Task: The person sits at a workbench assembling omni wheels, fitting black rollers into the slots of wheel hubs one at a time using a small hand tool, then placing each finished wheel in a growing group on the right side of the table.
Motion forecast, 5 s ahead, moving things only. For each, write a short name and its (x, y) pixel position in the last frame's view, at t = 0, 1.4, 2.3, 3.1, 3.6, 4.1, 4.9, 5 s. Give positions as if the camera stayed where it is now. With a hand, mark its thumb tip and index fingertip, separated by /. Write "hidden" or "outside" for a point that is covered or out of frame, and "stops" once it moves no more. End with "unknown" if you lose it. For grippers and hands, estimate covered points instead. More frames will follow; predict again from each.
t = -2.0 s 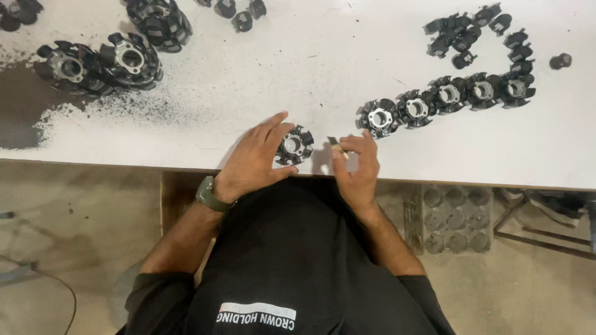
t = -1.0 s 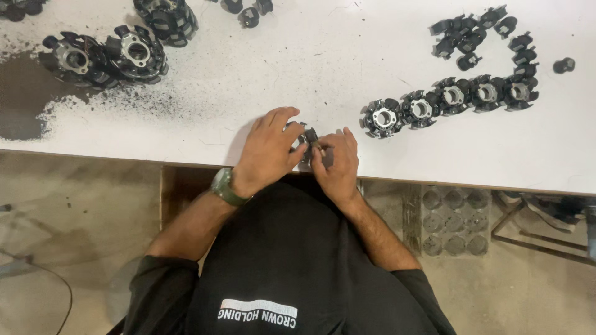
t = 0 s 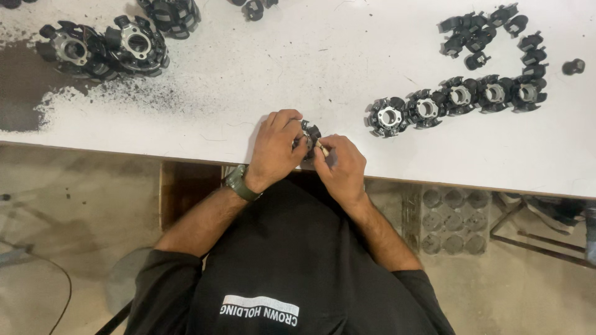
small blade tool with cream handle: (322, 148) (330, 134) (327, 141) (321, 149) (319, 150) (318, 148) (364, 153) (364, 153)
black wheel with metal hub: (303, 140) (310, 138) (303, 142) (304, 145) (304, 146) (306, 146) (405, 112) (403, 115)
left hand: (305, 140)/(300, 138) (309, 128)/(306, 118) (301, 132)/(303, 126) (300, 134)/(301, 129) (295, 140)/(294, 135) (294, 141)/(291, 131) (401, 146)/(424, 96) (399, 142)/(423, 95)
right hand: (316, 148)/(322, 141) (325, 132)/(331, 127) (321, 139)/(325, 134) (317, 148)/(321, 141) (314, 149)/(317, 142) (313, 145)/(315, 138) (407, 127)/(419, 105) (407, 130)/(419, 113)

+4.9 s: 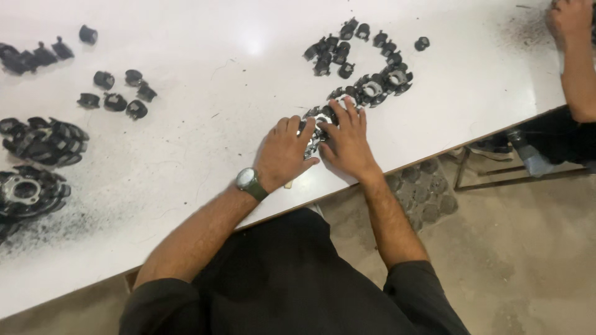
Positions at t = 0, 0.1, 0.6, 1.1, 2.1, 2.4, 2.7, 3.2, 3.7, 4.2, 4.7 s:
small blade tool with cream handle: (289, 184) (289, 184) (289, 184) (289, 184) (289, 184) (289, 184) (289, 184) (292, 177) (286, 140) (277, 110) (148, 289)
black wheel with metal hub: (302, 138) (301, 141) (322, 115) (352, 109) (370, 141) (452, 70) stops
black wheel with metal hub: (322, 123) (326, 127) (373, 87) (368, 94) (446, 106) (495, 72) (495, 72) hidden hidden hidden hidden
black wheel with metal hub: (397, 78) (397, 78) (397, 78) (397, 78) (450, 102) (498, 59) (498, 59) (498, 59) (498, 59) hidden hidden
left hand: (319, 164)/(313, 117) (316, 161)/(313, 116) (343, 138)/(339, 83) (364, 125)/(375, 78) (377, 165)/(402, 120) (389, 150)/(409, 98) (242, 186)/(235, 162) (206, 210)/(184, 185) (225, 192)/(206, 146) (244, 113)/(234, 76) (171, 291)/(155, 261)
right hand: (317, 145)/(317, 123) (318, 147)/(320, 129) (353, 98)/(362, 76) (354, 113)/(363, 96) (423, 110)/(450, 94) (479, 87)/(499, 83) (336, 166)/(340, 156) (296, 178)/(302, 172) (282, 147)/(287, 142) (269, 105)/(271, 100) (162, 276)/(168, 267)

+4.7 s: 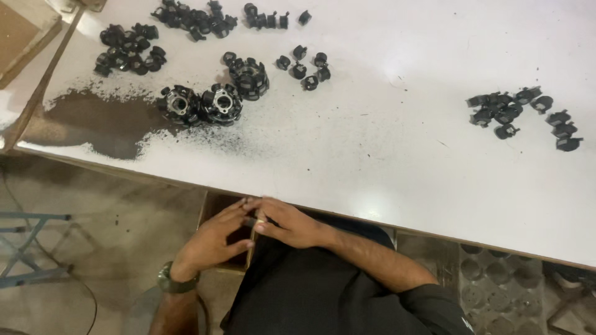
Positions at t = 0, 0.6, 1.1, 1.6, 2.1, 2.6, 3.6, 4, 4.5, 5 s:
small blade tool with cream handle: (255, 221) (364, 269) (388, 215) (398, 194) (390, 193) (364, 201) (363, 202) (362, 204) (361, 201) (365, 197)
black wheel with metal hub: (248, 75) (261, 74) (279, 141) (275, 142) (345, 189) (346, 194) stops
left hand: (259, 235)/(258, 205) (300, 71)/(278, 55) (309, 151)/(301, 119) (290, 170)/(296, 120) (350, 210)/(356, 167) (347, 193)/(347, 186) (346, 195)/(343, 192) (347, 195)/(345, 191) (347, 194)/(347, 188) (347, 192)/(343, 181)
right hand: (262, 219)/(267, 216) (369, 277)/(398, 275) (296, 311)/(303, 297) (393, 200)/(399, 199) (389, 199)/(396, 197) (359, 202)/(365, 196) (359, 203)/(364, 198) (358, 202)/(361, 198) (358, 200)/(362, 196) (362, 195)/(368, 191)

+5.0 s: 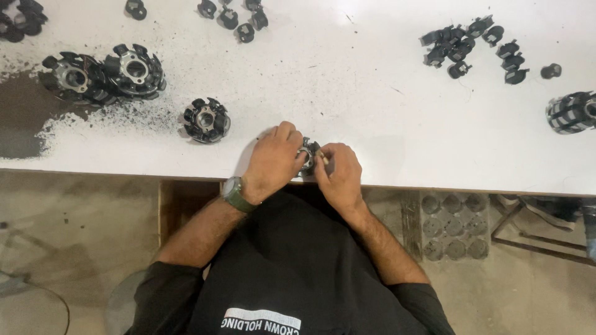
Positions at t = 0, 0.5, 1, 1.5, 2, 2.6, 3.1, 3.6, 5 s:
small blade tool with cream handle: (322, 157) (322, 158) (320, 168) (317, 169) (347, 155) (383, 137) (356, 149) (323, 150) (323, 163)
black wheel with metal hub: (303, 156) (304, 156) (306, 160) (305, 161) (308, 159) (370, 134) (394, 118) stops
black wheel with metal hub: (205, 119) (205, 119) (205, 119) (205, 119) (205, 119) (205, 119) (265, 132) (297, 151) (304, 155)
left hand: (303, 155)/(297, 144) (298, 150)/(301, 142) (300, 153)/(302, 144) (292, 161)/(293, 156) (294, 161)/(293, 156) (225, 152)/(190, 112) (280, 156)/(253, 106) (306, 168)/(294, 145) (304, 156)/(302, 148)
right hand: (319, 156)/(325, 151) (317, 157)/(322, 152) (315, 165)/(318, 159) (312, 167)/(315, 161) (310, 165)/(311, 158) (375, 137)/(382, 131) (357, 151)/(363, 144) (317, 150)/(322, 144) (317, 163)/(321, 154)

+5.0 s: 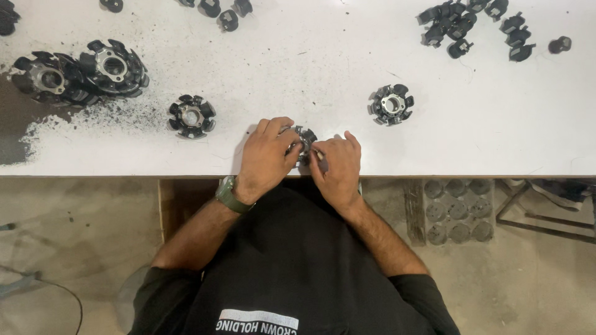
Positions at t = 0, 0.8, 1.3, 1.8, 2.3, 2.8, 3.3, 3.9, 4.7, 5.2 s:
small blade tool with cream handle: (318, 154) (315, 156) (314, 154) (319, 150) (316, 148) (313, 156) (315, 158) (314, 163) (395, 116) (317, 149)
black wheel with metal hub: (298, 146) (296, 149) (296, 148) (296, 147) (294, 148) (298, 153) (299, 154) (299, 156) (377, 111) (382, 113)
black wheel with metal hub: (191, 116) (191, 116) (191, 116) (191, 116) (191, 116) (191, 116) (191, 116) (191, 116) (213, 120) (291, 151)
left hand: (298, 147)/(296, 139) (296, 148)/(293, 145) (295, 147)/(292, 140) (296, 143)/(293, 131) (288, 147)/(292, 142) (292, 148)/(292, 141) (293, 152)/(293, 143) (294, 157)/(293, 150) (238, 138)/(216, 88) (298, 163)/(289, 141)
right hand: (312, 154)/(315, 145) (310, 155)/(314, 148) (311, 155)/(313, 148) (313, 149)/(316, 144) (311, 148)/(314, 143) (307, 155)/(309, 148) (310, 158)/(312, 151) (307, 159)/(309, 154) (383, 116)/(391, 111) (312, 148)/(317, 143)

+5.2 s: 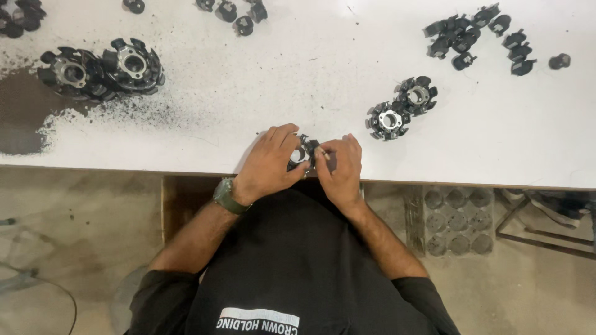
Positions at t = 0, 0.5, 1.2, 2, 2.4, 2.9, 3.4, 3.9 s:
left hand: (305, 166)/(298, 144) (274, 162)/(268, 159) (303, 156)/(301, 146) (303, 150)/(299, 148) (300, 153)/(298, 150) (298, 150)/(293, 142) (302, 151)/(300, 142) (297, 156)/(299, 148)

